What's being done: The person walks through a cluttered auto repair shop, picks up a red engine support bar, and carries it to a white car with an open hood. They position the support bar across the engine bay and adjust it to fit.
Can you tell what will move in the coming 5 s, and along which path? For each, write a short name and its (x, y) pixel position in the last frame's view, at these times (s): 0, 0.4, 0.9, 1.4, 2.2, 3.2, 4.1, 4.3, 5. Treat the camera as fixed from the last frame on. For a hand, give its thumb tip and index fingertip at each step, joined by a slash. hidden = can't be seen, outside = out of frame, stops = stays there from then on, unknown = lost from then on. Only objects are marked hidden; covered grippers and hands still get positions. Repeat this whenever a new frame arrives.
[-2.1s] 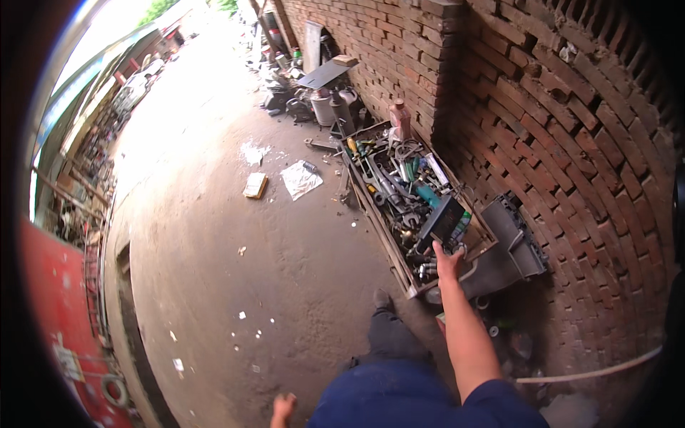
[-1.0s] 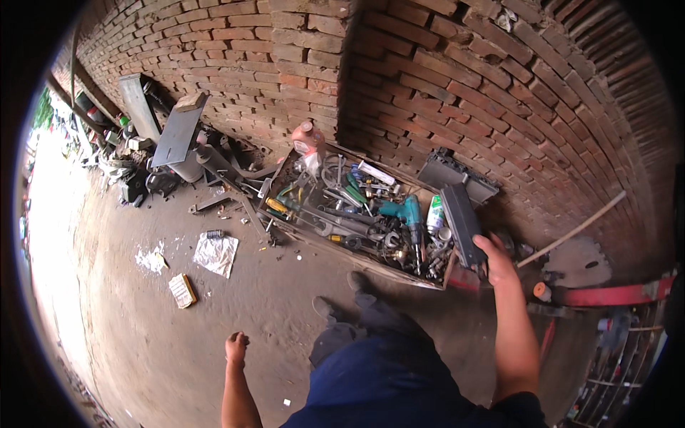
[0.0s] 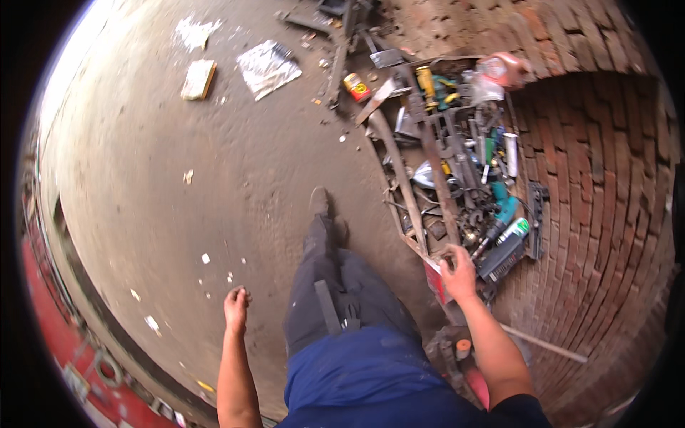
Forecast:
left hand: (243, 291)/(244, 288) (279, 360)/(281, 361) (269, 352)/(273, 352) (267, 355)/(271, 356) (268, 348)/(271, 348) (238, 329)/(240, 326) (248, 359)/(253, 356) (249, 367)/(254, 363) (241, 359)/(245, 354)
right hand: (443, 262)/(449, 247) (427, 291)/(435, 279) (451, 278)/(456, 262) (467, 239)/(497, 229) (455, 243)/(493, 230) (435, 251)/(467, 235) (253, 202)/(258, 191) (198, 223)/(202, 216) (137, 335)/(137, 330)

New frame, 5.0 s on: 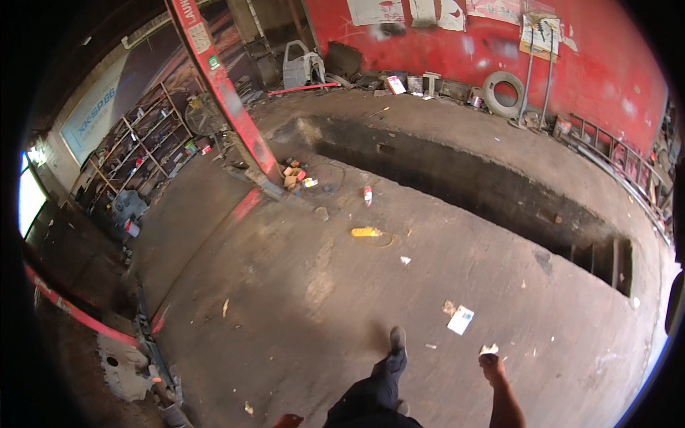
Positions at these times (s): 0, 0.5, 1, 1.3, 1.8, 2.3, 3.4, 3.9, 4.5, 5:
left hand: (301, 417)/(302, 417) (351, 267)/(347, 270) (361, 247)/(356, 251) (367, 222)/(362, 229) (369, 145)/(371, 149) (394, 139)/(395, 145) (345, 101)/(346, 105) (322, 101)/(321, 104) (285, 96)/(285, 99) (271, 91)/(270, 94)
right hand: (480, 360)/(480, 359) (492, 331)/(492, 336) (491, 208)/(492, 213) (486, 154)/(488, 159) (478, 172)/(481, 178) (441, 91)/(441, 94) (366, 74)/(368, 75) (349, 79)/(352, 80) (312, 76)/(314, 78) (303, 83)/(305, 85)

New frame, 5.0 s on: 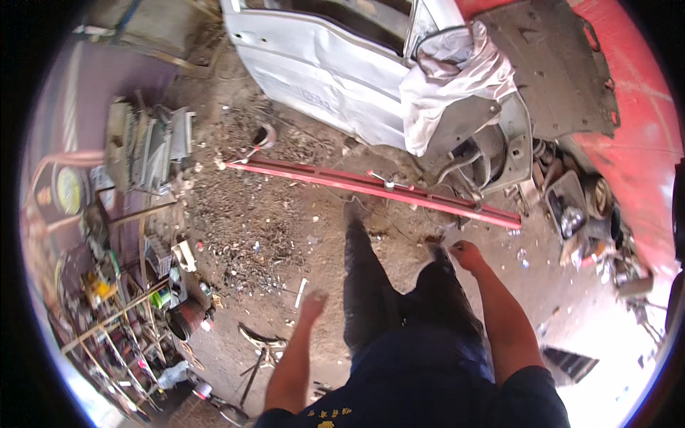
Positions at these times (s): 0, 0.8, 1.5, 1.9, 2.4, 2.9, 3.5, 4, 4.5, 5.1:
red engine support bar: (369, 186) (369, 186) (379, 197) (367, 231) (381, 292) (460, 317) (538, 363) (564, 366) (578, 373) (586, 384)
left hand: (330, 296)/(322, 288) (338, 169)/(328, 164) (341, 176)/(327, 179) (328, 205)/(315, 207) (300, 234)/(278, 228) (391, 252)/(360, 249) (545, 332)/(536, 307) (587, 334)/(587, 316) (604, 344)/(603, 334) (606, 370)/(607, 361)
right hand: (448, 248)/(453, 246) (403, 205)/(398, 211) (434, 212)/(424, 208) (446, 262)/(437, 249) (448, 328)/(438, 304) (490, 342)/(482, 315) (537, 381)/(539, 361) (557, 382)/(555, 367) (568, 389)/(570, 379) (572, 393)/(573, 386)

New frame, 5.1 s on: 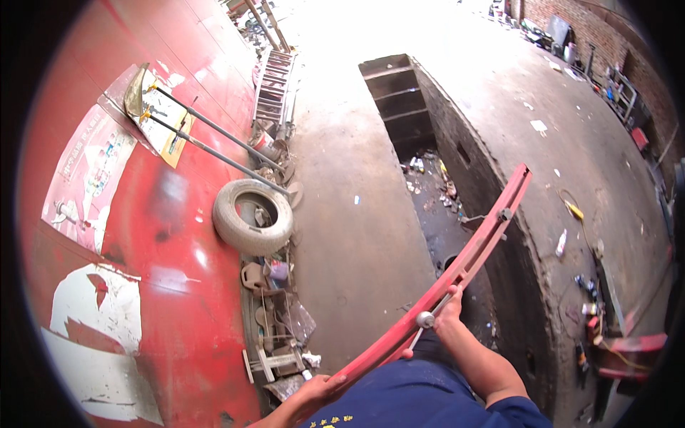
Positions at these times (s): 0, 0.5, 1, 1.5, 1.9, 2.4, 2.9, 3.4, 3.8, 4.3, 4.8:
red engine support bar: (413, 326) (386, 205) (369, 122) (344, 89) (339, 61) (336, 44) (336, 29) (341, 23) (346, 19) (354, 13) (355, 9)
left hand: (345, 375)/(339, 389) (328, 253)/(330, 271) (329, 160)/(338, 175) (315, 110)/(316, 119) (316, 74)/(315, 77) (317, 53)/(314, 58) (319, 36)/(317, 39) (329, 27)/(326, 29) (335, 21)/(332, 23) (339, 20)/(337, 21) (342, 12)/(340, 16)
right hand: (454, 285)/(441, 284) (422, 175)/(408, 178) (392, 95)/(382, 102) (363, 72)/(355, 79) (352, 51)/(345, 59) (349, 35)/(344, 40) (347, 21)/(343, 25) (352, 18)/(348, 22) (355, 16)/(351, 19) (362, 8)/(359, 10) (363, 5)/(359, 7)

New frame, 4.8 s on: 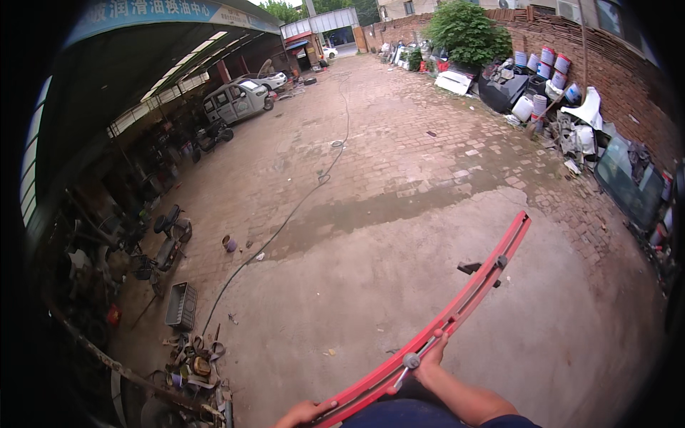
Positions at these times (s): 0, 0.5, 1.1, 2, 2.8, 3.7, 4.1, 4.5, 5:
red engine support bar: (401, 365) (392, 259) (365, 172) (334, 120) (338, 100) (333, 88) (327, 85) (323, 84) (320, 82)
left hand: (331, 404)/(322, 414) (343, 296)/(335, 319) (330, 187)/(322, 200) (323, 122)/(319, 125) (322, 107)/(320, 112) (323, 91)/(321, 93) (316, 89)/(315, 93) (315, 87)/(315, 90) (312, 84)/(312, 87)
right hand: (448, 333)/(422, 331) (428, 233)/(409, 239) (387, 159)/(376, 163) (347, 114)/(340, 118) (348, 93)/(343, 96) (342, 84)/(338, 87) (334, 81)/(330, 84) (330, 81)/(327, 83) (326, 78)/(323, 80)

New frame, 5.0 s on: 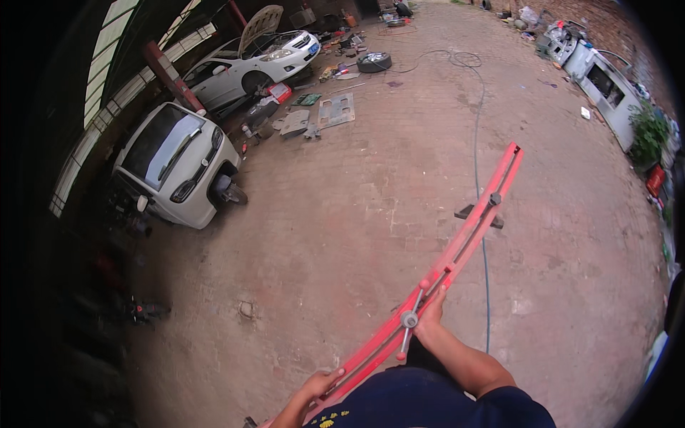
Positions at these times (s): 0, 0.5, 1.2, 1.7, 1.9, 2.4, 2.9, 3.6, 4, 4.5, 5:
red engine support bar: (398, 330) (379, 204) (359, 109) (357, 77) (353, 66) (346, 52) (334, 43) (321, 42) (316, 41) stops
left hand: (343, 369)/(338, 386) (333, 247)/(329, 270) (327, 131)/(324, 146) (335, 89)/(335, 99) (333, 78)/(333, 87) (330, 63)/(331, 69) (322, 50)/(321, 56) (311, 49)/(312, 55) (308, 48)/(309, 53) (306, 44)/(307, 50) (309, 41)/(309, 49)
right hand: (445, 290)/(423, 288) (412, 174)/(395, 181) (379, 89)/(369, 94) (372, 64)/(364, 71) (366, 52)/(359, 59) (355, 40)/(350, 45) (342, 34)/(338, 38) (326, 35)/(323, 37) (322, 33)/(318, 37) stops

